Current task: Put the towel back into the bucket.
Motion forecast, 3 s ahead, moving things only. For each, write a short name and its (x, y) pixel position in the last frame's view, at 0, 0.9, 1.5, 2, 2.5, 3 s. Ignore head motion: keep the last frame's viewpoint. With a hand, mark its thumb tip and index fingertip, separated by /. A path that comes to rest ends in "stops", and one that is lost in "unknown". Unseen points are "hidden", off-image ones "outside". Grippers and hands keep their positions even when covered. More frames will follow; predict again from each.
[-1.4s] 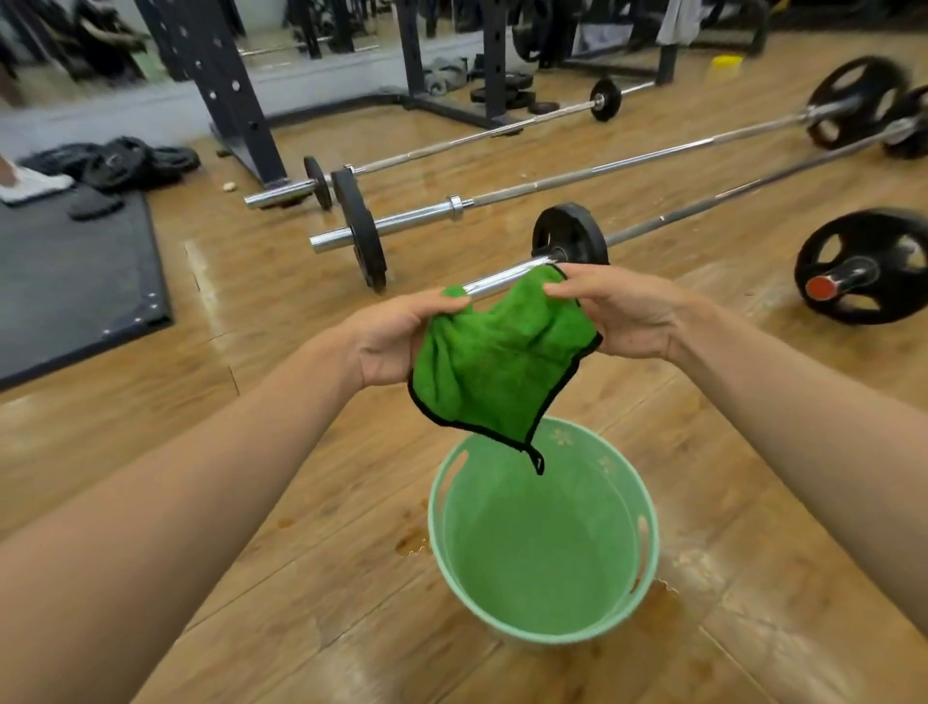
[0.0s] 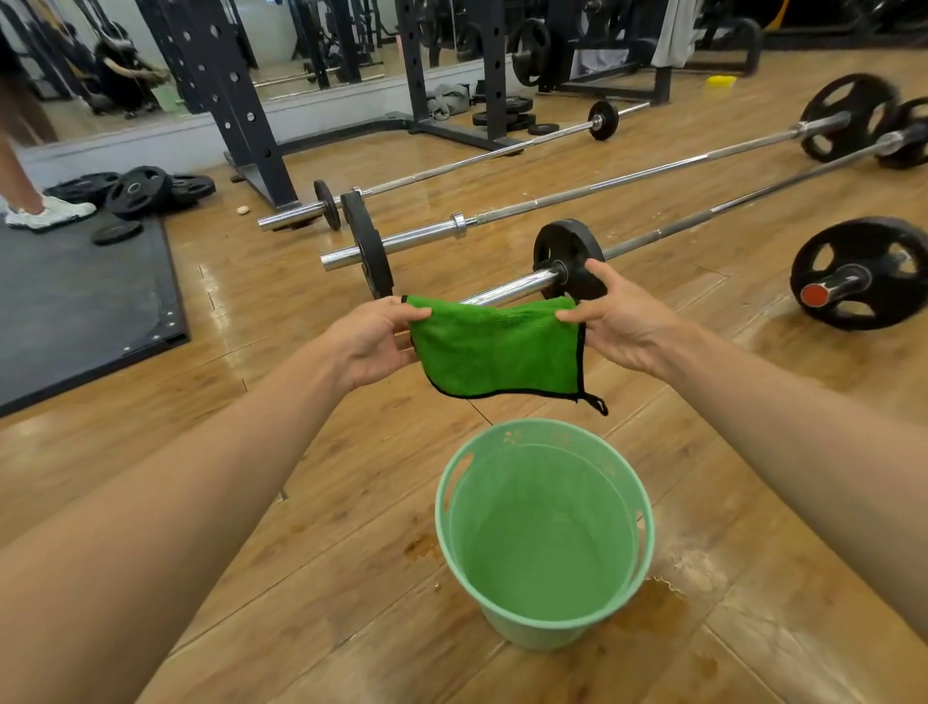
green towel with black trim: (502, 348) (500, 329) (491, 361) (489, 357) (608, 420) (607, 455)
left hand: (433, 319)/(426, 309) (425, 308)/(424, 307) (425, 318)/(415, 328) (474, 340)/(476, 324) (588, 386)/(596, 405) (585, 448)/(581, 447)
right hand: (556, 319)/(578, 264) (566, 291)/(563, 305) (536, 330)/(531, 327) (522, 313)/(518, 307) (604, 384)/(605, 385) (633, 435)/(617, 428)

